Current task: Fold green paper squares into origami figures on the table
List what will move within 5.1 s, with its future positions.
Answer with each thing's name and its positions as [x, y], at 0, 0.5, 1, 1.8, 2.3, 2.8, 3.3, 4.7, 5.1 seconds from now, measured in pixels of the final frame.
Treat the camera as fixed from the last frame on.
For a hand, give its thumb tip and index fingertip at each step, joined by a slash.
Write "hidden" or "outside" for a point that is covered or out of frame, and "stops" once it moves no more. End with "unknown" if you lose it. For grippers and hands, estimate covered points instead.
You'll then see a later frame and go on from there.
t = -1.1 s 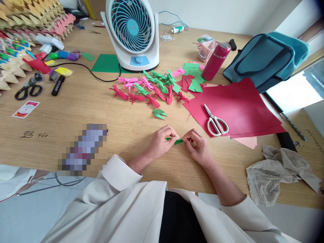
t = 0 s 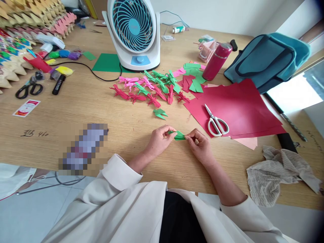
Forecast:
green origami figure: [179, 136] [177, 136] [181, 136] [182, 138] [183, 139] stops
left hand: [176, 133]/[177, 133] [176, 133]/[177, 132] [183, 141]/[180, 131] [177, 136]/[184, 135] [180, 137]/[186, 136] [182, 142]/[186, 128] [181, 143]/[187, 132] [175, 142]/[182, 143] [175, 144]/[181, 143]
right hand: [186, 136]/[188, 141] [181, 141]/[186, 147] [183, 139]/[185, 140] [183, 140]/[184, 133] [184, 138]/[187, 136] [188, 134]/[192, 133] [187, 135]/[190, 135] [185, 135]/[187, 137] [185, 135]/[188, 136]

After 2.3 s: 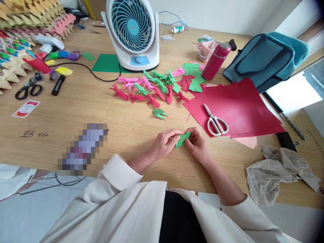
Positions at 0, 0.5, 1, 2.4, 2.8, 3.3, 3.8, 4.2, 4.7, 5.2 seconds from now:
left hand: [180, 136]/[185, 135] [181, 141]/[186, 128] [180, 142]/[186, 132] [175, 142]/[181, 143] [175, 143]/[181, 143] [175, 142]/[181, 144] [180, 133]/[185, 135] [183, 136]/[185, 135] [183, 138]/[187, 139] [183, 140]/[188, 140]

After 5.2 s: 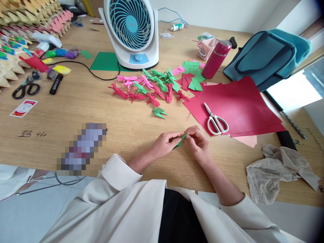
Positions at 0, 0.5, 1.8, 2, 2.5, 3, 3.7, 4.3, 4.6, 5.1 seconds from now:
left hand: [183, 139]/[187, 139] [184, 141]/[186, 144] [183, 140]/[186, 141] [183, 140]/[185, 139] [183, 138]/[182, 137] [180, 138]/[179, 139] [180, 136]/[176, 139] [184, 140]/[182, 138] [180, 139]/[180, 136] [178, 137]/[178, 137]
right hand: [186, 135]/[185, 139] [186, 137]/[183, 136] [182, 138]/[183, 140] [184, 137]/[186, 139] [185, 139]/[185, 140] [183, 141]/[182, 141] [179, 145]/[175, 142] [182, 138]/[183, 137] [182, 137]/[183, 139] [184, 136]/[185, 139]

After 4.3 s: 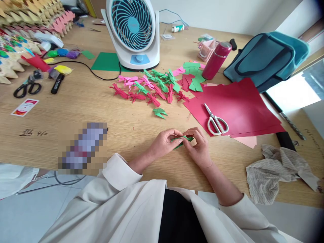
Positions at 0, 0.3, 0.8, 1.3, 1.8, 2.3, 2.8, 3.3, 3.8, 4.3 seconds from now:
left hand: [184, 140]/[183, 138] [181, 139]/[181, 136] [178, 137]/[179, 137] [179, 136]/[179, 138] [178, 138]/[179, 139] [178, 139]/[179, 141] [176, 137]/[179, 140] stops
right hand: [183, 138]/[183, 137] [183, 137]/[184, 139] [184, 136]/[185, 139] [184, 136]/[185, 139] [182, 138]/[183, 141] [183, 139]/[184, 142] [185, 136]/[187, 140] [183, 138]/[185, 140] [185, 136]/[186, 139] [188, 134]/[188, 137]

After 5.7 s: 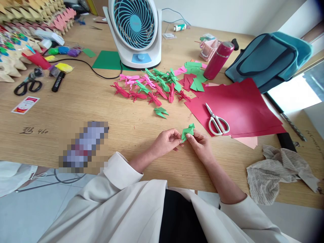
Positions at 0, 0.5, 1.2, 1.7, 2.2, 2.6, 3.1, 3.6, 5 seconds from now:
green origami figure: [187, 132] [184, 136] [178, 135] [177, 134] [177, 131] [177, 132] [176, 134] [176, 137] [184, 137]
left hand: [186, 141]/[179, 140] [183, 136]/[180, 137] [177, 130]/[173, 135] [178, 132]/[172, 137] [180, 135]/[173, 138] [179, 131]/[171, 139] [177, 129]/[170, 136] [175, 130]/[169, 138] [182, 138]/[179, 142]
right hand: [186, 135]/[185, 141] [181, 140]/[183, 147] [177, 143]/[184, 148] [177, 142]/[183, 147] [178, 142]/[183, 146] [178, 142]/[184, 147] [178, 144]/[183, 149] [181, 145]/[176, 141] [184, 136]/[188, 139]

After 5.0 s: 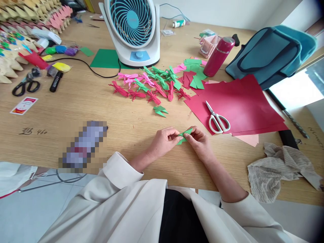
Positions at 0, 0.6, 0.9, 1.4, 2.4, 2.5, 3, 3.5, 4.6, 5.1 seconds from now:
green origami figure: [184, 136] [184, 137] [184, 137] [184, 138] [185, 132] [186, 134] [180, 134] [179, 137] [177, 138] [175, 138]
left hand: [182, 137]/[179, 141] [181, 138]/[177, 142] [181, 139]/[177, 142] [180, 139]/[177, 142] [178, 134]/[177, 136] [178, 133]/[177, 134] [179, 132]/[176, 135] [175, 135]/[175, 138] [173, 136]/[174, 135] [172, 134]/[173, 134]
right hand: [184, 134]/[188, 137] [189, 131]/[190, 134] [190, 130]/[191, 134] [189, 131]/[190, 133] [184, 135]/[186, 136] [185, 135]/[186, 136] [185, 138]/[180, 139] [182, 138]/[182, 135] [180, 140]/[177, 136] [179, 143]/[175, 137]

